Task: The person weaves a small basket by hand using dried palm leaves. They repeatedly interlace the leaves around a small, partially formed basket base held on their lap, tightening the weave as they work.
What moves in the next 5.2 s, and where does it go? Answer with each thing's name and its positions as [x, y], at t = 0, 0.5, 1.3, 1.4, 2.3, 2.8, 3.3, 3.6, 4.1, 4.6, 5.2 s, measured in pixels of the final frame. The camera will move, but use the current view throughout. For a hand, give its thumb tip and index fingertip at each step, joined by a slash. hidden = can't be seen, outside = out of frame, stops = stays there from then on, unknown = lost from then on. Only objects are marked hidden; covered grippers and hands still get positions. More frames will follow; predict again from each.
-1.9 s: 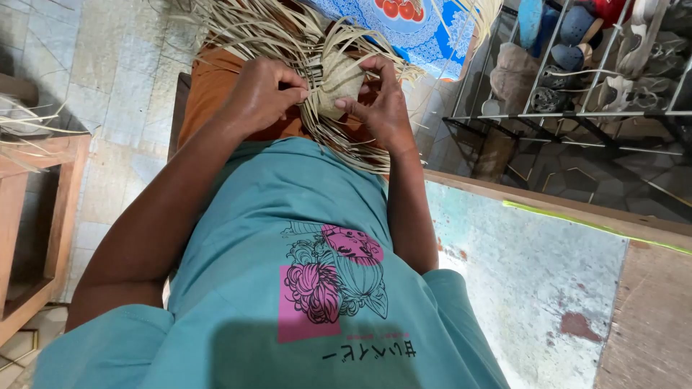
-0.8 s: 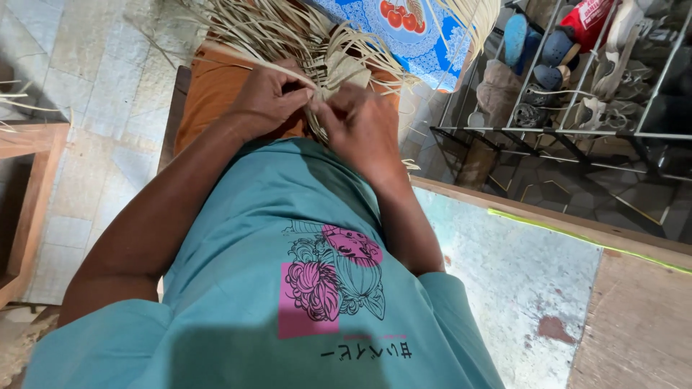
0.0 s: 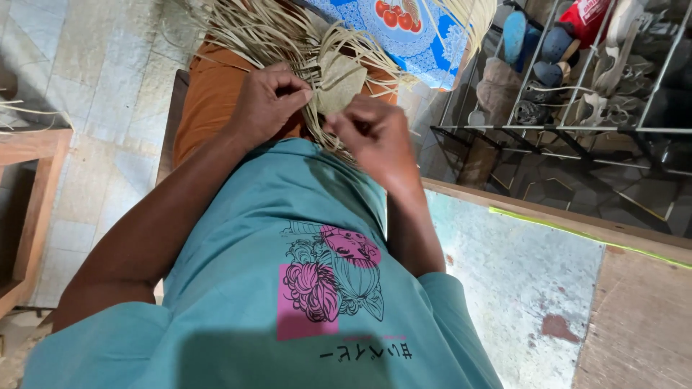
left hand: [310, 91]/[311, 93] [311, 91]/[309, 96] [312, 90]/[311, 98] [314, 92]/[309, 103] [316, 93]/[313, 100] [317, 96]/[315, 105] [319, 96]/[311, 108] [324, 95]/[311, 107] [324, 83]/[303, 101] [316, 84]/[319, 92] [320, 80]/[309, 89]
right hand: [328, 115]/[325, 128] [310, 124]/[324, 133] [306, 61]/[321, 75] [309, 53]/[331, 69] [336, 125]/[357, 137] [325, 117]/[338, 127] [335, 93]/[342, 98] [322, 96]/[323, 90] [324, 79]/[325, 78] [583, 130]/[483, 122] [329, 113]/[326, 104]

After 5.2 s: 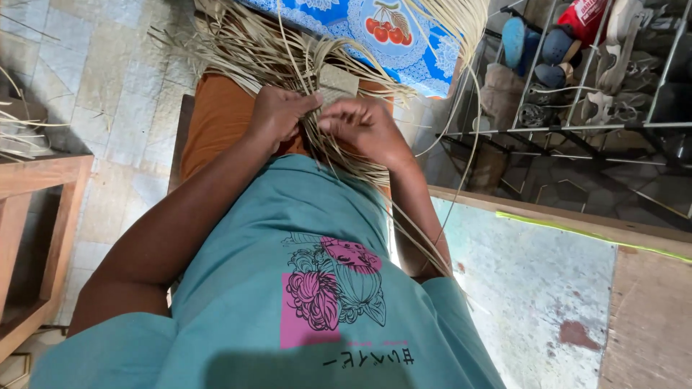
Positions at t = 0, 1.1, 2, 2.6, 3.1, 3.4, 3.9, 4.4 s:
partially woven palm leaf basket: [333, 91] [329, 98] [331, 96] [328, 93] [337, 94] [335, 99] [333, 110] [336, 113]
left hand: [315, 95]/[306, 105] [319, 87]/[318, 93] [319, 97]/[320, 109] [268, 78]/[277, 83] [304, 76]/[295, 79] [316, 92]/[312, 88] [303, 111]/[302, 108] [310, 118]/[308, 115]
right hand: [320, 126]/[316, 117] [302, 90]/[301, 91] [177, 177]/[190, 187] [324, 72]/[318, 62] [346, 87]/[354, 54] [344, 99]/[350, 74] [338, 126]/[353, 90] [338, 135]/[357, 98]

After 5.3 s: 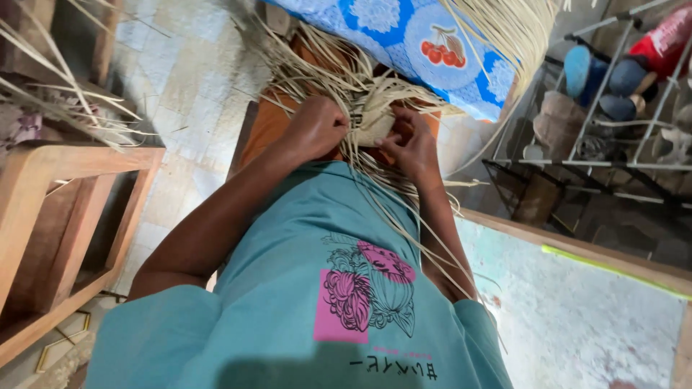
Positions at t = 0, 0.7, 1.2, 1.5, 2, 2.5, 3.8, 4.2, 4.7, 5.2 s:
right hand: [372, 144]/[390, 113] [354, 130]/[347, 126] [343, 130]/[344, 128] [349, 129]/[350, 126] [355, 145]/[360, 144] [349, 152]/[355, 152] [351, 155]/[357, 162] [350, 157]/[357, 165] [348, 157]/[357, 166] [371, 154]/[372, 165]

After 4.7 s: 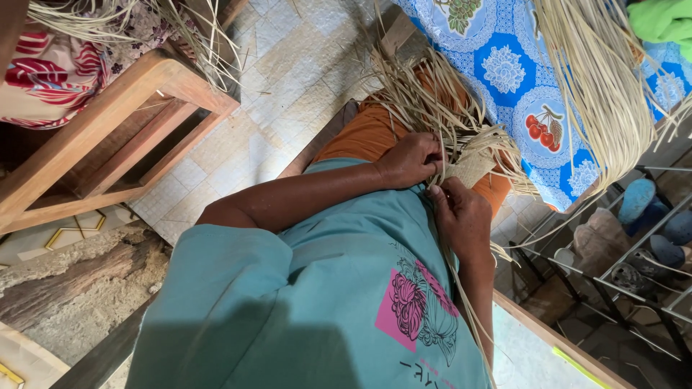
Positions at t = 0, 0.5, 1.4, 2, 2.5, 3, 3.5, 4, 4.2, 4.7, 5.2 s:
right hand: [437, 184]/[439, 195] [470, 191]/[465, 201] [443, 187]/[449, 188] [463, 146]/[454, 150] [454, 164]/[453, 158] [456, 148]/[460, 158] [443, 179]/[443, 191] [441, 192]/[437, 203] [439, 184]/[437, 191] [462, 172]/[459, 188] [491, 157]/[491, 160]

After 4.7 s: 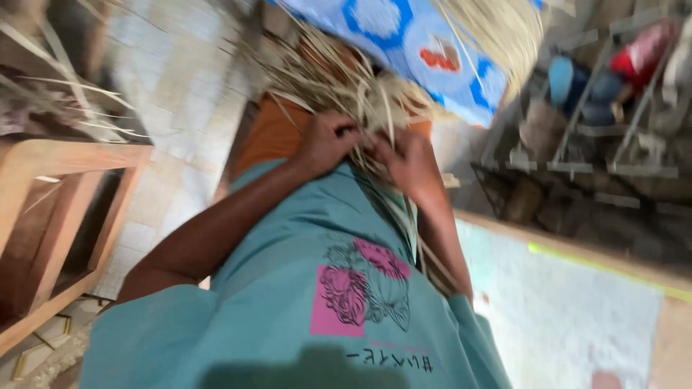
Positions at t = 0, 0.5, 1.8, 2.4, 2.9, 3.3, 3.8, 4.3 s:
left hand: [360, 134]/[360, 130] [367, 134]/[359, 143] [363, 133]/[355, 138] [367, 128]/[360, 130] [364, 129]/[359, 125] [364, 120]/[363, 132] [367, 124]/[360, 134] [368, 122]/[346, 129]
right hand: [371, 135]/[378, 150] [384, 111]/[384, 114] [418, 134]/[417, 127] [374, 118]/[371, 116] [374, 130]/[374, 125] [327, 130]/[327, 126] [275, 150]/[272, 155] [248, 214]/[236, 188]

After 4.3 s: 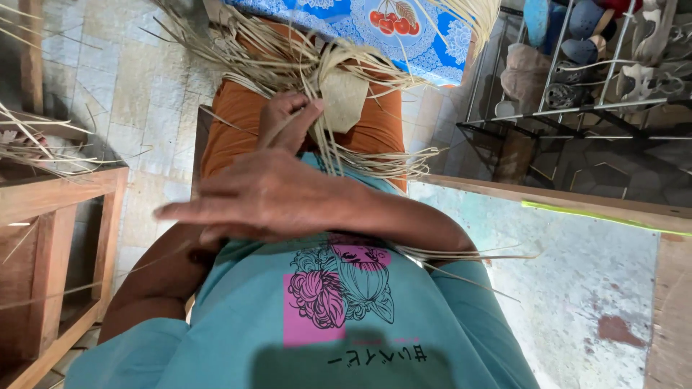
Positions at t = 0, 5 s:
partially woven palm leaf basket: [339, 97] [330, 108]
left hand: [320, 105]/[298, 117] [301, 120]/[299, 123]

